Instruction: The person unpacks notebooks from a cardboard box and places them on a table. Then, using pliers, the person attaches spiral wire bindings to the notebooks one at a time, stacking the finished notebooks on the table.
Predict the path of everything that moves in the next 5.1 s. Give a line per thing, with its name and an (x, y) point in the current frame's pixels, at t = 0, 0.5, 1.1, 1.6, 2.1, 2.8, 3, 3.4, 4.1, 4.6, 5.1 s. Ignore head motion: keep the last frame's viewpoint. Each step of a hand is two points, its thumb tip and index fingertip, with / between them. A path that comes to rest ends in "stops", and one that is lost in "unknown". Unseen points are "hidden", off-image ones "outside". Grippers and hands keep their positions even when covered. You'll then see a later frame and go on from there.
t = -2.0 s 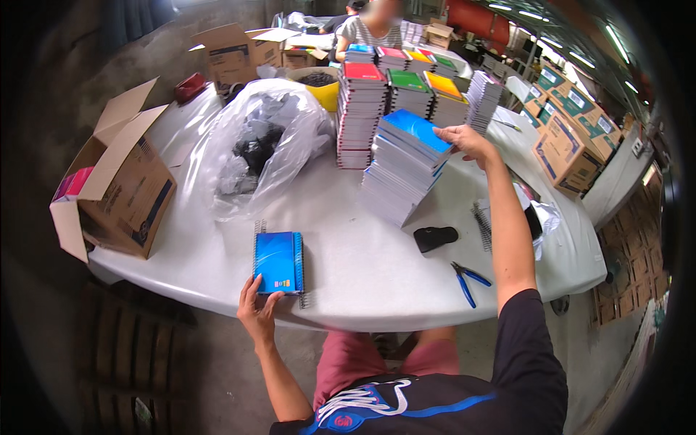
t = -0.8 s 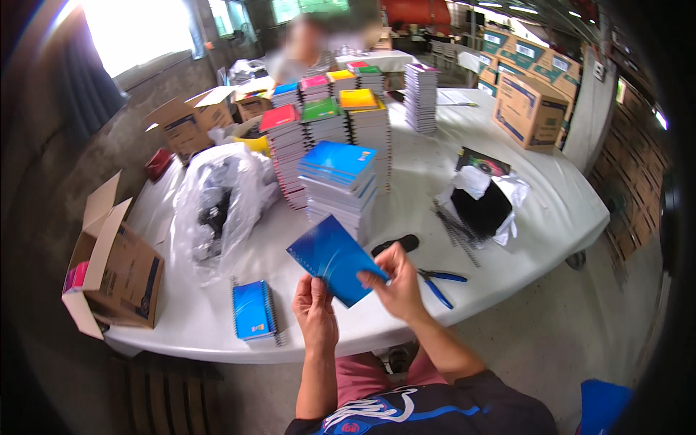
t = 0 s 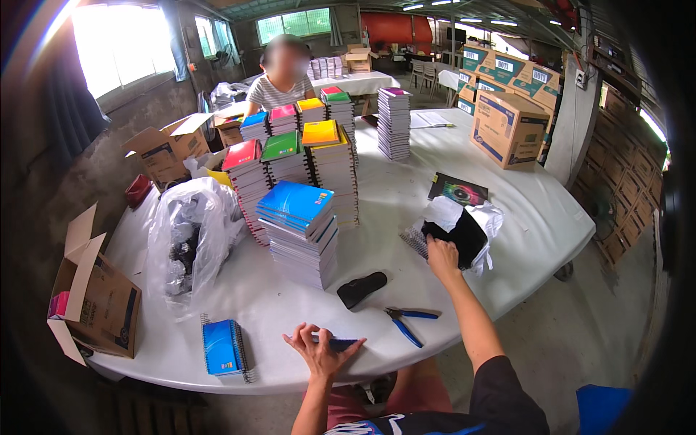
blue notebook: (333, 345) (335, 337) (338, 335) (337, 335) (338, 341) (334, 344) (335, 344) (333, 343) (346, 346) (345, 346) (351, 345)
spiral wire coil: hidden hidden hidden hidden hidden (383, 337) (383, 335) (378, 342) (398, 350) (401, 342) (380, 345)
black rubber pad: (361, 289) (361, 289) (361, 289) (361, 289) (361, 289) (361, 289) (361, 289) (361, 289) (368, 277) (374, 332) (384, 330)
left hand: (360, 340)/(330, 337) (365, 335)/(339, 334) (368, 332)/(344, 330) (371, 339)/(343, 333) (369, 338)/(344, 336) (363, 342)/(338, 338) (365, 342)/(340, 339) (368, 344)/(339, 336) (367, 347)/(336, 342) stops
right hand: (435, 250)/(430, 238) (463, 423)/(455, 427) outside (385, 368)/(382, 354) (387, 400)/(383, 389) (373, 342)/(365, 335) (372, 342)/(366, 333) (370, 339)/(362, 328) (377, 286)/(365, 276) (377, 333)/(367, 328) (382, 339)/(366, 331)

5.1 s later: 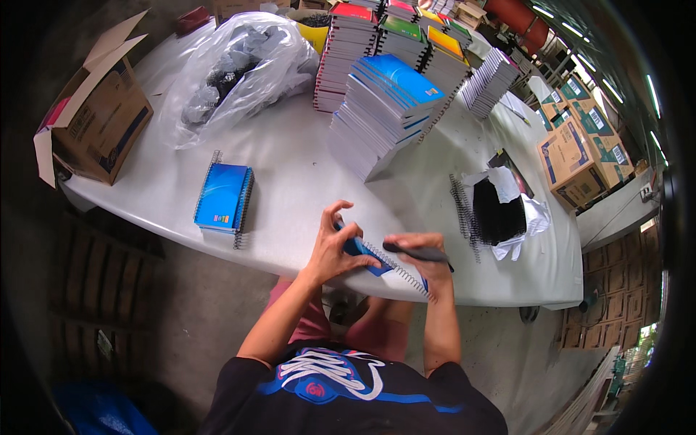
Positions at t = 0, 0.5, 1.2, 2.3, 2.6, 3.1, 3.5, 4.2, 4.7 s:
blue notebook: (364, 251) (361, 249) (366, 247) (356, 221) (357, 218) (330, 223) (266, 181) (226, 196) (236, 191)
spiral wire coil: (394, 266) (378, 257) (376, 240) (364, 221) (367, 216) (335, 201) (251, 164) (243, 197) (253, 195)
black rubber pad: (415, 252) (375, 255) (408, 202) stops
blue-handled pliers: (446, 263) (446, 263) (446, 263) (373, 268) (367, 286) (435, 257) stops
left hand: (377, 267)/(354, 237) (372, 254)/(341, 211) (363, 236)/(339, 217) (354, 237)/(338, 238) (354, 238)/(343, 239) (291, 219)/(288, 206) (215, 224)/(200, 205) (230, 233)/(194, 207) (230, 223)/(210, 202)
right hand: (402, 260)/(396, 244) (381, 251)/(365, 243) (417, 221)/(417, 192) (365, 278)/(365, 252) (379, 276)/(361, 259) (407, 250)/(419, 230) (283, 158)/(285, 137) (224, 175)/(214, 142) (249, 165)/(259, 145)

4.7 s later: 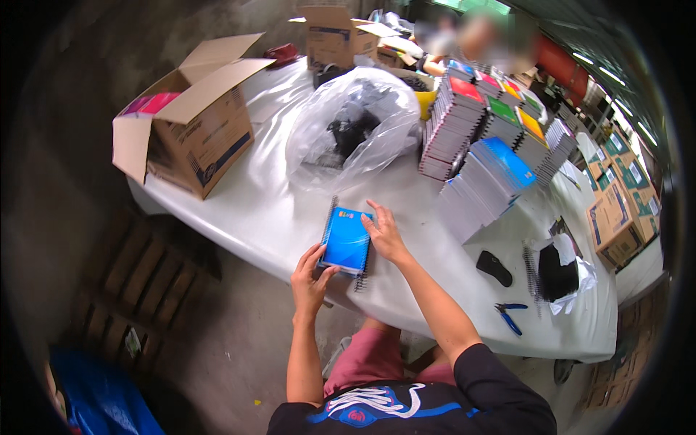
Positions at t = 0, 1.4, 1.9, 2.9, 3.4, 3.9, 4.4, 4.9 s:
blue notebook: (506, 162) (425, 299) (421, 293) (421, 293) (428, 298) stops
spiral wire coil: hidden (517, 255) (530, 254) (467, 308) (472, 317) (475, 327) (472, 321) (457, 312)
black rubber pad: (494, 268) (494, 268) (494, 268) (494, 268) (492, 263) (479, 300) (479, 301) (480, 308)
left hand: (338, 268)/(321, 245) (424, 302)/(425, 289) (440, 302)/(428, 291) (451, 310)/(437, 288) (451, 309)/(433, 293) (450, 312)/(432, 297) (450, 312)/(429, 295) (446, 311)/(419, 274)
right hand: (362, 217)/(369, 199) (512, 270)/(523, 262) (530, 258)/(532, 238) (461, 305)/(457, 293) (488, 280)/(488, 268) (472, 308)/(472, 300) (470, 306)/(463, 296) (464, 305)/(461, 291)

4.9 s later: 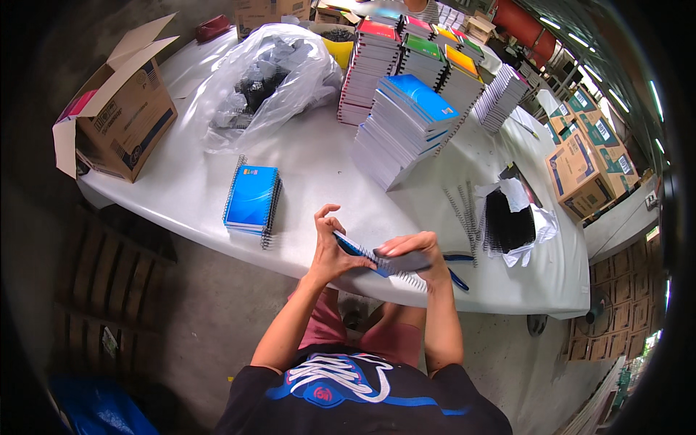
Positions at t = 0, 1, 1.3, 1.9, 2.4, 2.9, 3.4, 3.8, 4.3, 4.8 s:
blue notebook: (361, 254) (366, 250) (354, 231) (375, 224) (373, 222) (363, 227) (312, 211) (254, 195) stops
spiral wire coil: (387, 266) (374, 241) (362, 218) (383, 221) (381, 220) (369, 209) (290, 192) (234, 190) stops
black rubber pad: (405, 261) (388, 207) (373, 207) stops
blue-handled pliers: (455, 268) (455, 268) (452, 268) (400, 258) (378, 282) (439, 269) stops
left hand: (376, 265)/(338, 226) (354, 233)/(336, 222) (340, 224)/(315, 204) (359, 235)/(326, 204) (357, 239)/(328, 215) (326, 220)/(321, 207) (274, 234)/(260, 211) (236, 216)/(226, 203) (246, 218)/(229, 202) (211, 220)/(201, 212)
right hand: (393, 258)/(386, 242) (401, 229)/(401, 202) (440, 275)/(449, 252) (378, 269)/(385, 241) (379, 270)/(361, 261) (422, 269)/(438, 255) (333, 193)/(340, 178) (269, 179)/(276, 162) (274, 168)/(281, 152) (438, 105)/(446, 110)

